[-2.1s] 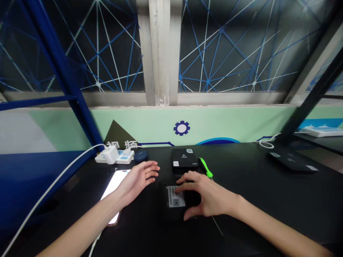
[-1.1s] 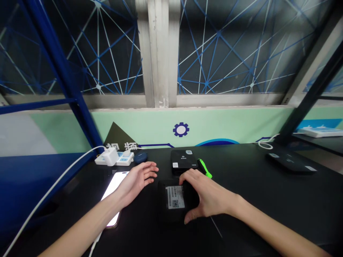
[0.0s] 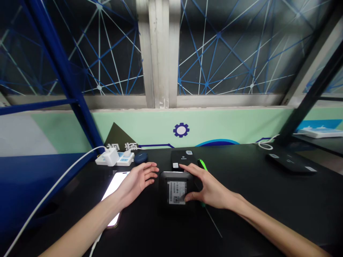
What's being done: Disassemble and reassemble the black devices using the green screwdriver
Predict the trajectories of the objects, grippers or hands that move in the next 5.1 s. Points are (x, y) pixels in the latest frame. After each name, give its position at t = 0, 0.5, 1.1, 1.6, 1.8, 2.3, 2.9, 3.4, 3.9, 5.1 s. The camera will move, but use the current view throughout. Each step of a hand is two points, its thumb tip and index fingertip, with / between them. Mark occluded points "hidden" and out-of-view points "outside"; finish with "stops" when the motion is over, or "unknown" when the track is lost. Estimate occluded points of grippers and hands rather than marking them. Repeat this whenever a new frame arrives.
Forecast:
black set-top box: (177, 192) (178, 189) (173, 194) (172, 195) (169, 198) (167, 197) (164, 192) (163, 186) (159, 175) (160, 165)
left hand: (152, 165)/(156, 165) (152, 164)/(156, 165) (151, 164)/(154, 164) (151, 163)/(155, 164) (151, 164)/(155, 165) (152, 164)/(155, 165) (155, 165)/(159, 168) (172, 202)/(176, 178) (165, 186)/(169, 177) (160, 182)/(164, 172)
right hand: (184, 201)/(178, 167) (186, 183)/(180, 170) (186, 216)/(172, 203) (181, 222)/(168, 200) (188, 210)/(169, 203) (184, 226)/(173, 196) (181, 209)/(175, 208) (192, 183)/(202, 194) (191, 185)/(203, 195) (191, 173)/(188, 173)

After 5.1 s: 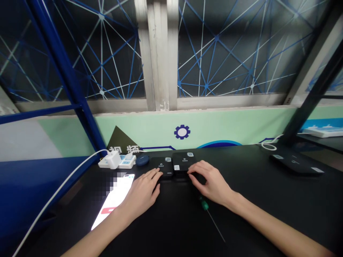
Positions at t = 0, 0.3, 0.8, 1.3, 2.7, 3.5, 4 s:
black set-top box: (185, 161) (185, 161) (179, 168) (176, 196) (180, 200) (176, 186) (177, 198)
left hand: (162, 184)/(166, 174) (162, 186)/(166, 173) (165, 183)/(165, 168) (166, 184)/(165, 166) (169, 186)/(167, 179) (169, 186)/(164, 186) (170, 218)/(174, 186)
right hand: (192, 175)/(189, 175) (193, 172)/(187, 164) (189, 178)/(182, 172) (187, 181)/(181, 176) (188, 216)/(178, 177) (189, 188)/(185, 177) (196, 210)/(188, 199)

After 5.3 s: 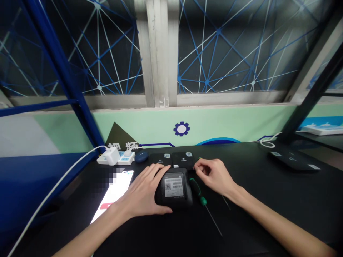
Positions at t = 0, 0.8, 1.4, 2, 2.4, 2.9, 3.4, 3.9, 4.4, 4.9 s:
dark green screwdriver: (205, 205) (205, 205) (205, 205) (205, 205) (205, 205) (205, 205) (205, 204) (202, 194) (201, 194) (199, 179)
left hand: (169, 209)/(171, 167) (172, 215)/(172, 174) (171, 192)/(172, 176) (163, 180)/(157, 183) (164, 180)/(155, 187) stops
right hand: (199, 169)/(198, 174) (196, 171)/(198, 178) (200, 166)/(208, 173) (220, 160)/(242, 175) (214, 159)/(234, 176) (200, 163)/(210, 169) (196, 187)/(209, 193) (198, 179)/(206, 185) (196, 181)/(206, 186) (196, 166)/(204, 175)

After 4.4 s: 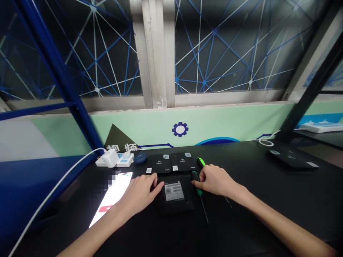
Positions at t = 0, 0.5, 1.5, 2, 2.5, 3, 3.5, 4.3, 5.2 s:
dark green screwdriver: (200, 195) (198, 179) (198, 176) (197, 176) (196, 176) (192, 177) stops
neon green and black screwdriver: (203, 163) (203, 163) (203, 163) (203, 163) (203, 163) (208, 174) (208, 171) (200, 158) (182, 160)
left hand: (162, 181)/(153, 189) (163, 181)/(153, 189) (162, 181)/(153, 190) (162, 181)/(154, 189) (162, 181)/(154, 189) (162, 181)/(153, 189) (166, 184)/(157, 185) (166, 184)/(162, 179) (165, 187)/(162, 178)
right hand: (195, 181)/(205, 187) (195, 166)/(203, 175) (194, 167)/(203, 174) (193, 166)/(200, 174) (193, 165)/(201, 174) (202, 165)/(209, 164) (206, 165)/(210, 165) (200, 153)/(198, 146) (184, 158)/(181, 153)

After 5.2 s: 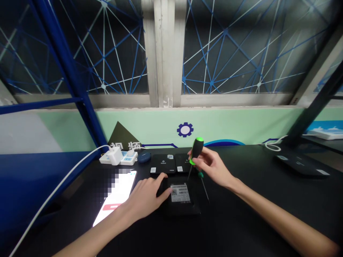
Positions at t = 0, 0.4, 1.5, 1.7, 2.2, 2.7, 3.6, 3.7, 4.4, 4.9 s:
right hand: (192, 159)/(189, 154) (190, 163)/(184, 161) (188, 167)/(187, 172) (188, 168)/(186, 173) (187, 169)/(194, 171) (188, 168)/(187, 172) (187, 169)/(192, 173) (188, 170)/(192, 173) (189, 170)/(192, 172) (191, 171)/(191, 173)

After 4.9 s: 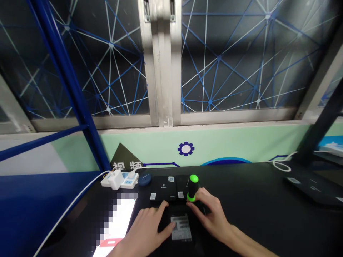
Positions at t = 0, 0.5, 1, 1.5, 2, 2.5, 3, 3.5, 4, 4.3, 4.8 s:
neon green and black screwdriver: (191, 198) (193, 196) (193, 196) (192, 197) (192, 195) (194, 195) (193, 196) (195, 195) (194, 196) (193, 197) (200, 193)
left hand: (172, 222)/(167, 205) (174, 224)/(169, 211) stops

